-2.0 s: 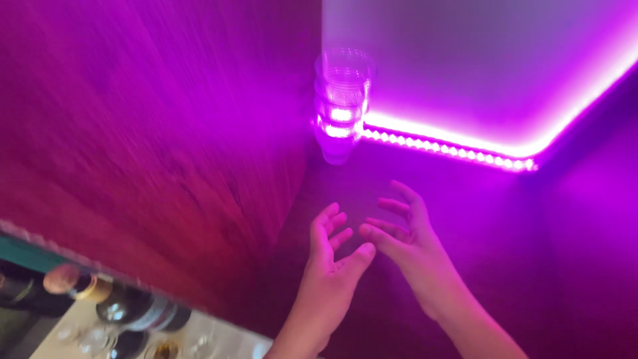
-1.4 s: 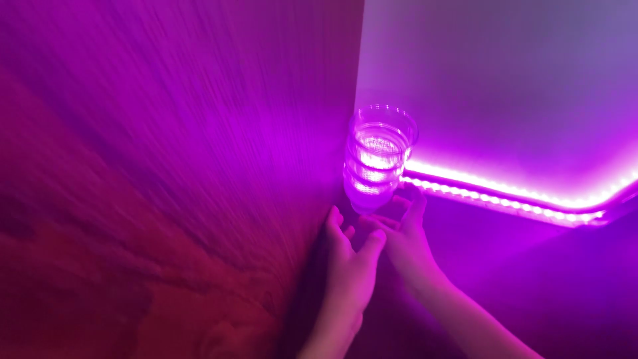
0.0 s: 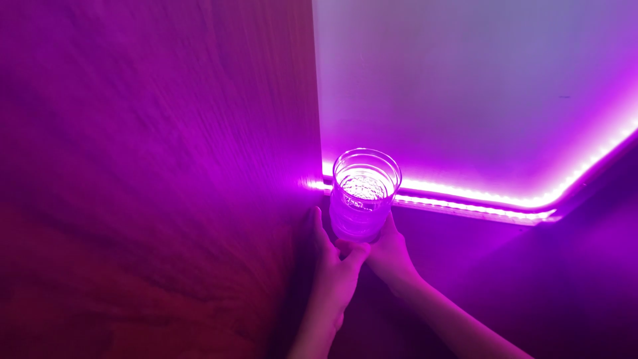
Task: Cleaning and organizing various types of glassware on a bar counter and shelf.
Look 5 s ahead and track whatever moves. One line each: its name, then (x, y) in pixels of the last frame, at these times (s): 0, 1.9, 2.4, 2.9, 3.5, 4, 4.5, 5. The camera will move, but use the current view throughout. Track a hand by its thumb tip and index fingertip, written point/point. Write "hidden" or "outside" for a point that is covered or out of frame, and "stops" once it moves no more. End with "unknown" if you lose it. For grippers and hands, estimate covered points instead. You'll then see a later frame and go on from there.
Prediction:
stack of clear glass tumblers: (363, 197) outside outside outside outside outside outside outside
left hand: (368, 247)/(317, 216) outside outside outside outside outside outside outside

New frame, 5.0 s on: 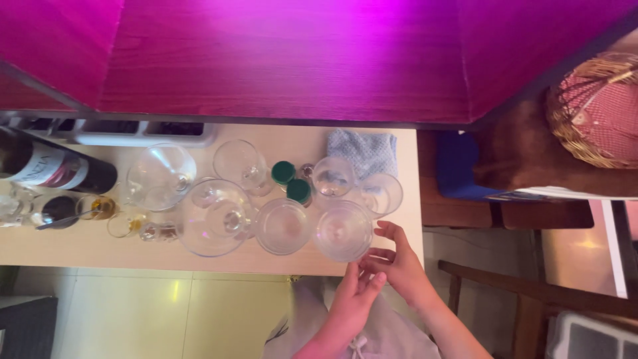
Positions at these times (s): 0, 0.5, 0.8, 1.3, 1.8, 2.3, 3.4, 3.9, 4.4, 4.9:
light blue cleaning cloth: (363, 154) (363, 154) (363, 154) (363, 154) (402, 182) (485, 232) (277, 145) outside (244, 55) (336, 65)
left hand: (380, 274)/(368, 247) (424, 238)/(410, 214) (441, 204)/(413, 182) (426, 172)/(390, 169) (435, 189)/(397, 185) (526, 259)/(497, 207) (150, 169)/(137, 92) (188, 90)/(170, 42) (185, 88)/(187, 19) (229, 89)/(209, 22)
right hand: (368, 263)/(378, 227) (420, 233)/(425, 202) (426, 208)/(429, 179) (398, 190)/(388, 163) (437, 202)/(436, 193) (552, 213)/(522, 181) (285, 123)/(278, 96) (278, 22)/outside (188, 75)/(168, 3) (295, 98)/(282, 13)

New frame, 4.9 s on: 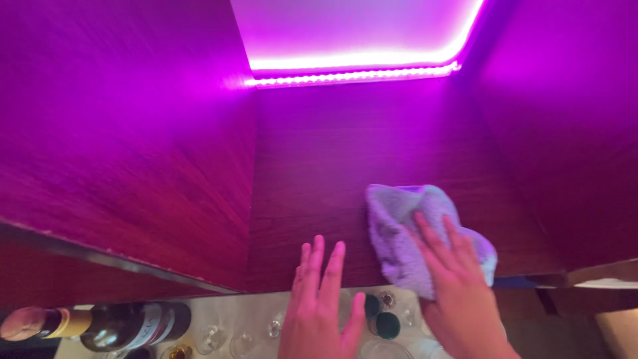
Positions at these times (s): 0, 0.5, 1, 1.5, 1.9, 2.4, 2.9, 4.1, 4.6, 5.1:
light blue cleaning cloth: (427, 237) (387, 256) (355, 255) (440, 231) (345, 251) (433, 195) (347, 190) (372, 141) (325, 108) (371, 179)
left hand: (360, 297)/(341, 244) (346, 316)/(312, 262) (330, 317)/(289, 252) (318, 318)/(286, 248) (342, 295)/(308, 233) (349, 270)/(297, 211) (331, 258)/(271, 214) (323, 202)/(265, 162) (319, 198)/(269, 157) (346, 200)/(306, 152)
right hand: (413, 292)/(399, 227) (398, 306)/(360, 248) (352, 300)/(328, 241) (425, 279)/(418, 220) (352, 300)/(324, 240) (408, 241)/(399, 182) (359, 237)/(308, 197) (364, 185)/(344, 132) (312, 139)/(292, 116) (359, 218)/(342, 182)

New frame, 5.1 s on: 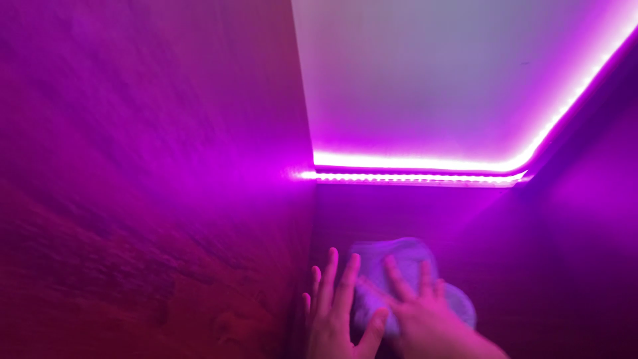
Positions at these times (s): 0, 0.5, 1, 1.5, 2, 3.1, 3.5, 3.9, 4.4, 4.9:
light blue cleaning cloth: (407, 284) (418, 315) outside outside outside outside outside outside outside outside
left hand: (384, 315)/(345, 256) (440, 357)/(402, 281) outside outside outside outside outside outside outside outside
right hand: (392, 327)/(376, 282) (406, 342)/(393, 304) outside outside outside outside outside outside outside outside

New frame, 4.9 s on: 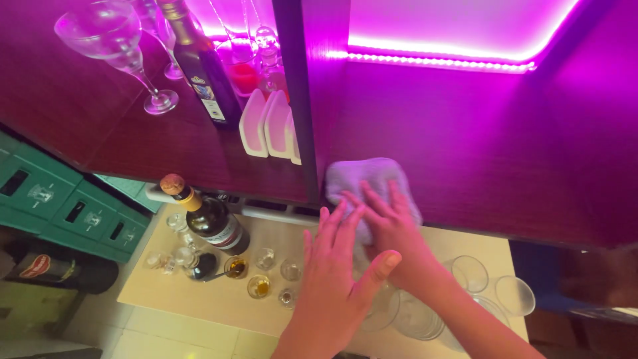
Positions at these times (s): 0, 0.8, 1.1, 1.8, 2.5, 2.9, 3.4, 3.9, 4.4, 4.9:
light blue cleaning cloth: (371, 194) (503, 353) outside outside outside outside outside outside outside outside
left hand: (397, 260)/(356, 209) (446, 334)/(422, 237) outside/(497, 279) outside outside outside outside outside/(538, 358) outside outside
right hand: (370, 244)/(354, 207) outside/(547, 344) outside outside outside outside outside outside outside outside

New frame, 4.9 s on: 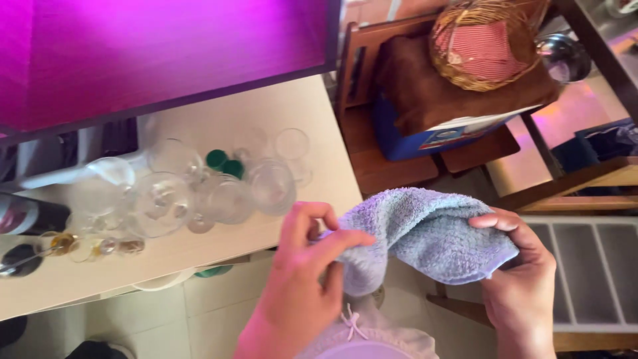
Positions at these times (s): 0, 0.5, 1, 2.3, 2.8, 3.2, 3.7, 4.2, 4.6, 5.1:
light blue cleaning cloth: (424, 237) (422, 225) (427, 212) (437, 249) (425, 266) (371, 264) (369, 219) (364, 163) (363, 147) (361, 150)
left hand: (336, 268)/(367, 242) (313, 210)/(325, 208) (347, 244)/(338, 217) (406, 261)/(386, 231) (402, 269)/(365, 216) (369, 244)/(324, 198) (313, 202)/(285, 174) (310, 172)/(284, 116) (299, 166)/(285, 117) (297, 161)/(296, 137)
right hand: (462, 256)/(475, 225) (503, 206)/(493, 194) (537, 196)/(537, 161) (480, 218)/(460, 211) (449, 232)/(430, 222) (420, 224)/(363, 225) (379, 212)/(360, 211) (384, 144)/(364, 152) (377, 127)/(361, 134) (367, 139)/(360, 132)

